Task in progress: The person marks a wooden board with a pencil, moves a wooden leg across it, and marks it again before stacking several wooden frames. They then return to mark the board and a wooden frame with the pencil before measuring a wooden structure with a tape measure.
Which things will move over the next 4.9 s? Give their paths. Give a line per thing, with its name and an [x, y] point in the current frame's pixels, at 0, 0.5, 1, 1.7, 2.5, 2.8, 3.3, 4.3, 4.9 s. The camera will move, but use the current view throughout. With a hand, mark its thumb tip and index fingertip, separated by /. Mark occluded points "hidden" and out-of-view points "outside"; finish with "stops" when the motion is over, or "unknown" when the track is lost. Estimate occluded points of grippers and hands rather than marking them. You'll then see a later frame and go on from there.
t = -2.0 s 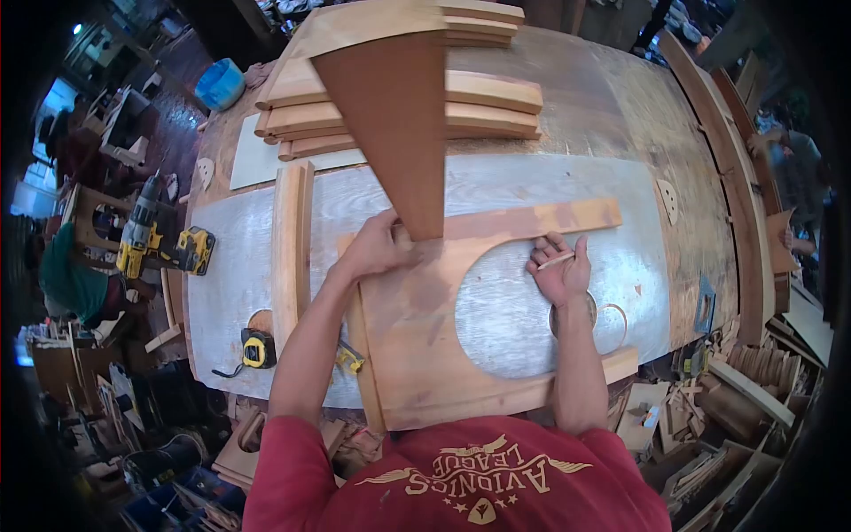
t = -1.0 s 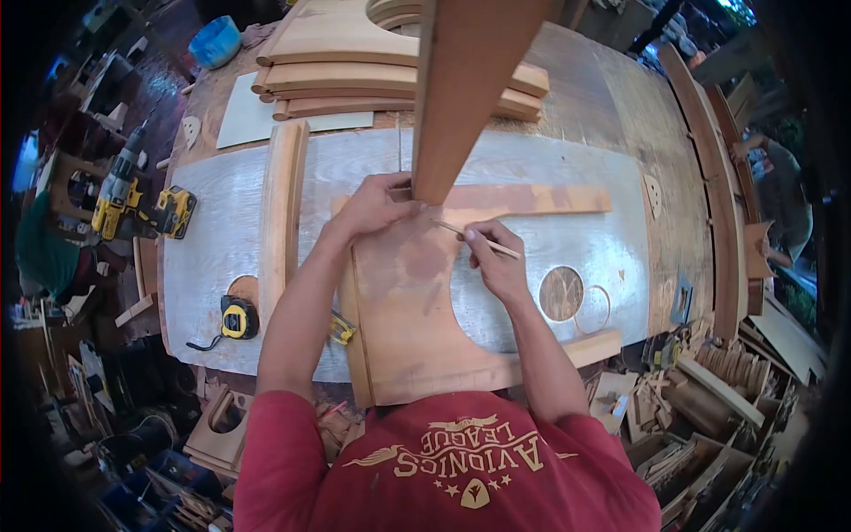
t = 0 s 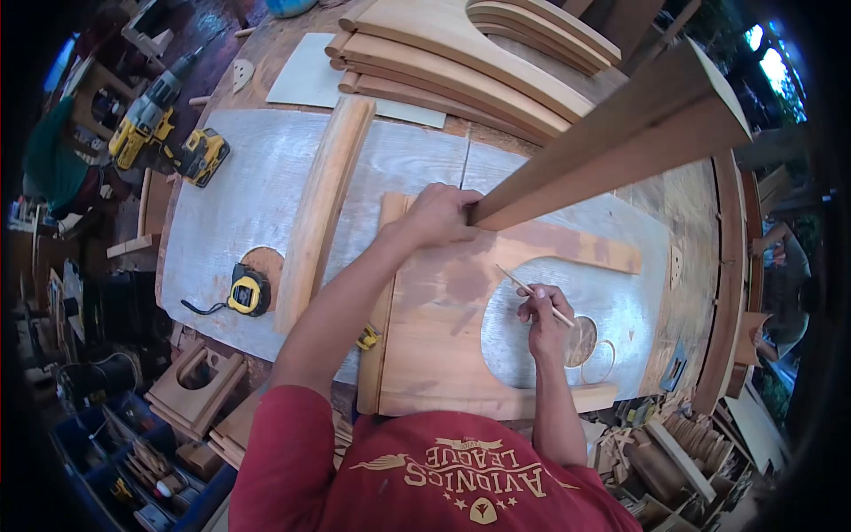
wooden pencil: [535, 295] [535, 293] [535, 294] [586, 308] [584, 304] [584, 303] [581, 337] [518, 267] [539, 267]
long wooden leg: [598, 153] [619, 189] [619, 201] [337, 155] [453, 236] [375, 236] [418, 99] [498, 110] [499, 109]
left hand: [476, 233]/[482, 205] [470, 230]/[482, 186] [475, 232]/[482, 193] [480, 236]/[479, 222] [476, 228]/[482, 211] [472, 228]/[482, 210] [485, 237]/[484, 209] [490, 226]/[489, 206] [488, 227]/[491, 207]
right hand: [539, 289]/[529, 291] [542, 287]/[532, 288] [541, 290]/[533, 288] [591, 302]/[580, 305] [597, 301]/[583, 308] [596, 301]/[583, 304] [588, 332]/[575, 331] [508, 258]/[506, 256] [532, 259]/[530, 258]

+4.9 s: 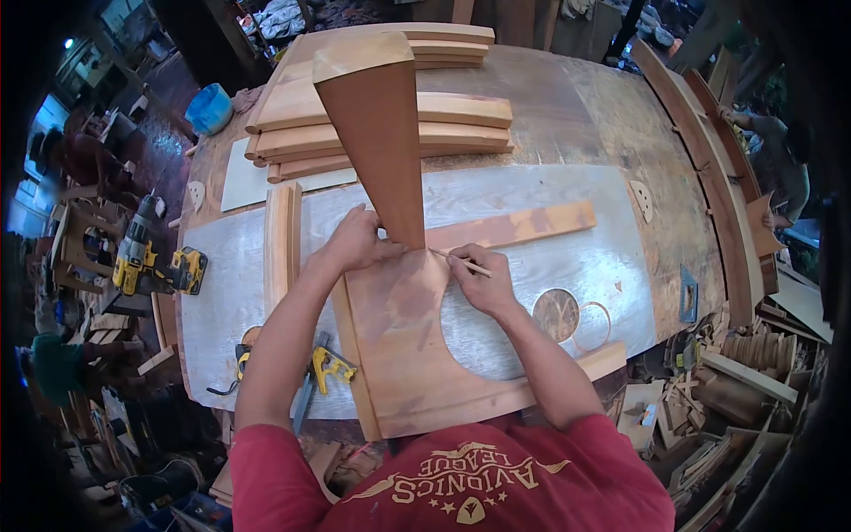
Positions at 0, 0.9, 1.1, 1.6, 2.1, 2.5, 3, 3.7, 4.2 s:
wooden pencil: [463, 263] [543, 317] [565, 373] hidden hidden hidden hidden hidden [587, 378]
long wooden leg: [382, 146] [365, 158] [359, 161] [540, 298] [648, 330] [656, 279] stops
U-shaped wooden frame board: [402, 332] [402, 332] [402, 332] [402, 332] [402, 332] [402, 332] [402, 332] [399, 315] [409, 354]
left hand: [402, 248]/[402, 230] [407, 249]/[400, 222] [413, 247]/[408, 228] [581, 404]/[578, 376] [600, 435]/[596, 401] [554, 441]/[547, 426] [408, 438]/[380, 442] [327, 327]/[310, 320] [336, 360]/[305, 344]
right hand: [451, 259]/[452, 258] [523, 307]/[515, 306] [564, 363]/[550, 370] [595, 437]/[603, 408] [647, 407]/[646, 407] [659, 356]/[669, 349] [642, 390]/[656, 373] [572, 385]/[574, 367] [572, 386]/[572, 360]

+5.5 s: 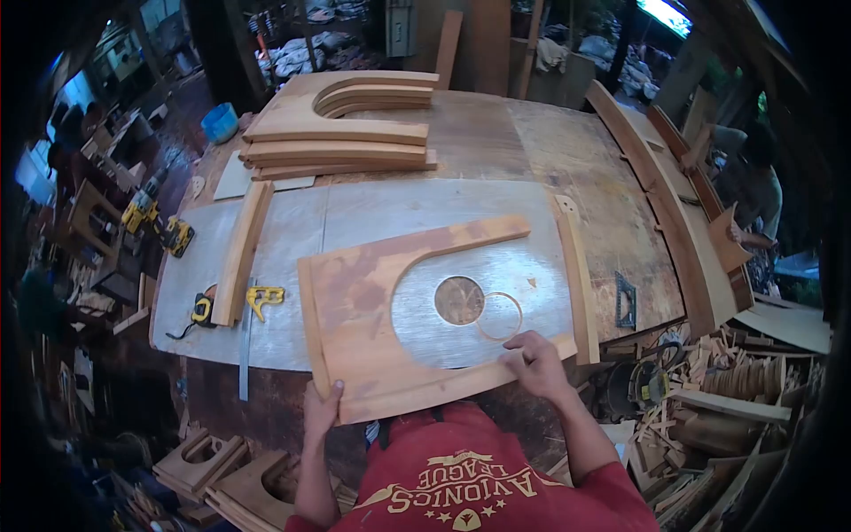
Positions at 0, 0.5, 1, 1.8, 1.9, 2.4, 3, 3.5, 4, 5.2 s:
wooden pencil: hidden [409, 250] [405, 243] [404, 242] [400, 243] [391, 244] [419, 351] [430, 386] [428, 381] [515, 383]
left hand: [338, 381]/[325, 380] [337, 373]/[337, 374] [336, 372]/[334, 372] [335, 370]/[334, 369] [335, 371]/[334, 369] [336, 369]/[334, 370] [337, 371]/[336, 370] [335, 367]/[339, 368] [336, 369]/[337, 368] [345, 416]/[317, 386]
right hand: [501, 362]/[508, 345] [394, 248]/[396, 247] [381, 245]/[388, 247] [377, 247]/[383, 250] [374, 246]/[381, 249] [371, 246]/[377, 250] [393, 357]/[400, 350] [399, 385]/[411, 388] [398, 380]/[410, 384] [485, 379]/[486, 383]

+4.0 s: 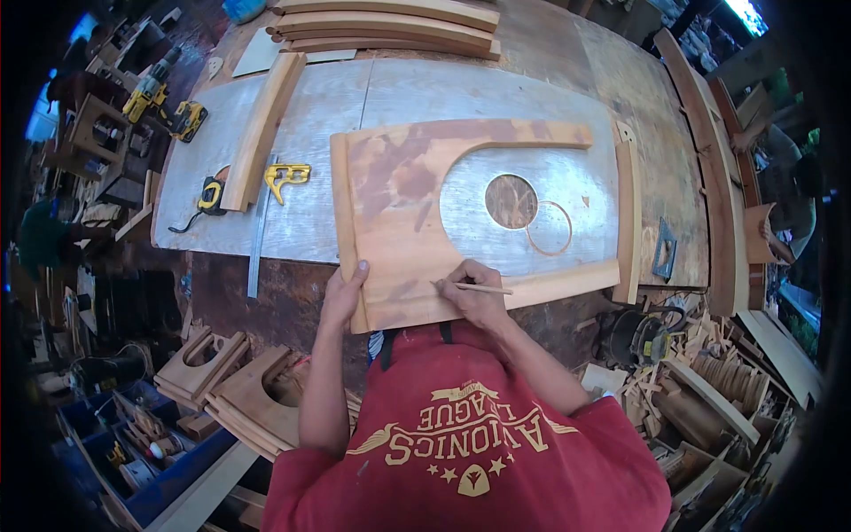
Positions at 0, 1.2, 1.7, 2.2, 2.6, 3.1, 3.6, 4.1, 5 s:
wooden pencil: [473, 287] [566, 306] [533, 298] [665, 295] [575, 194] [494, 217] [528, 235] [579, 271] [634, 313]
U-shaped wooden frame board: [396, 223] [399, 220] [401, 215] [473, 262] [366, 102] [370, 121] [378, 130] [390, 311] [391, 223]
left hand: [365, 263]/[364, 261] [371, 320]/[343, 283] [375, 319]/[385, 291] [333, 331]/[252, 287] [280, 152]/[281, 143] [303, 116]/[324, 132] [270, 151]/[291, 135] [264, 284]/[308, 270] [342, 213]/[349, 221]
right hand: [439, 283]/[451, 288] [535, 296]/[534, 301] [551, 300]/[547, 269] [665, 264]/[677, 238] [566, 184]/[584, 159] [503, 224]/[501, 188] [511, 234]/[528, 200] [699, 343]/[690, 308] [630, 299]/[614, 299]

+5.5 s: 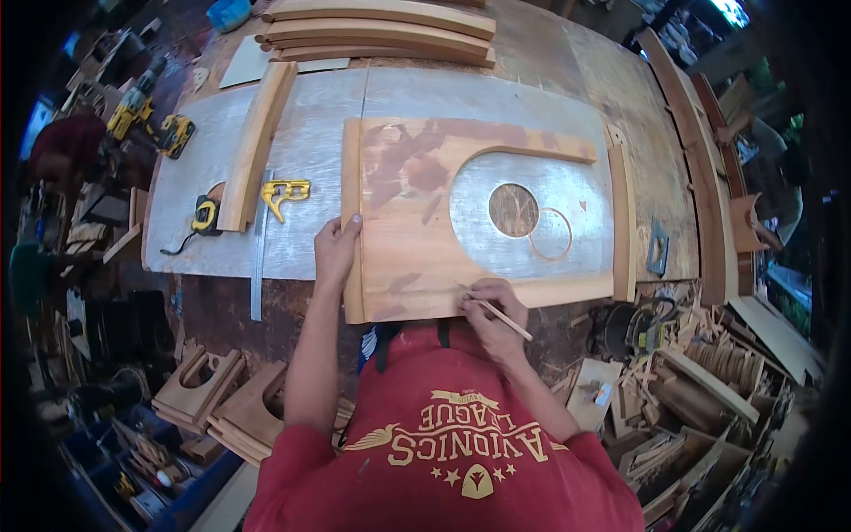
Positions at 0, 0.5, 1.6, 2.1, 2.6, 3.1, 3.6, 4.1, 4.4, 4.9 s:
wooden pencil: [496, 313] [477, 312] [458, 146] [461, 140] [520, 231] [642, 339] [645, 331] [646, 324] [608, 340] [511, 393]
U-shaped wooden frame board: [406, 217] [407, 214] [393, 210] [395, 209] [404, 190] [409, 180] [432, 305] outside [348, 514] [279, 432]
right hand: [468, 301]/[475, 296] [459, 290]/[466, 296] [441, 126]/[446, 138] [441, 119]/[447, 131] [501, 199]/[492, 220] [649, 317]/[628, 324] unknown

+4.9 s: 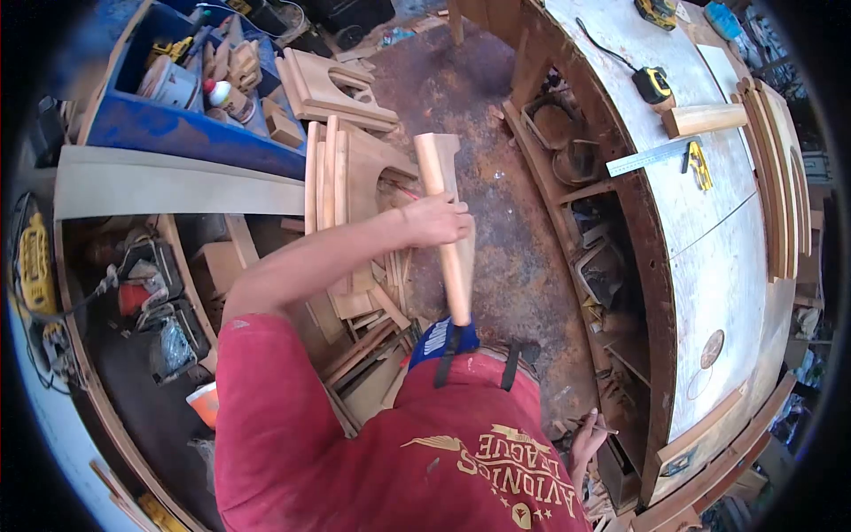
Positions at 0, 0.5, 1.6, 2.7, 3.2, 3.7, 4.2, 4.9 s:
wooden pencil: [598, 427] [587, 429] [568, 389] hidden [579, 369] [586, 347] [592, 326] [602, 271]
U-shaped wooden frame board: [449, 226] [426, 201] [383, 168] [382, 177] [409, 176] [409, 168] stops
second U-shaped wooden frame: [356, 180] [356, 180] [356, 180] [356, 180] [356, 180] [356, 180] [356, 177] [396, 175]
left hand: [448, 236]/[451, 235] [423, 209]/[426, 210] [370, 194]/[373, 187] [368, 191]/[357, 186] [413, 195]/[394, 184] [384, 183]/[361, 174] [354, 179]/[335, 168] [392, 178]/[379, 172]
right hand: [596, 411]/[585, 423] [586, 415]/[578, 415] [572, 370]/[561, 376] [572, 354]/[559, 363] [574, 351]/[561, 363] [577, 331]/[568, 344] [583, 314]/[574, 329] [590, 262]/[584, 283]

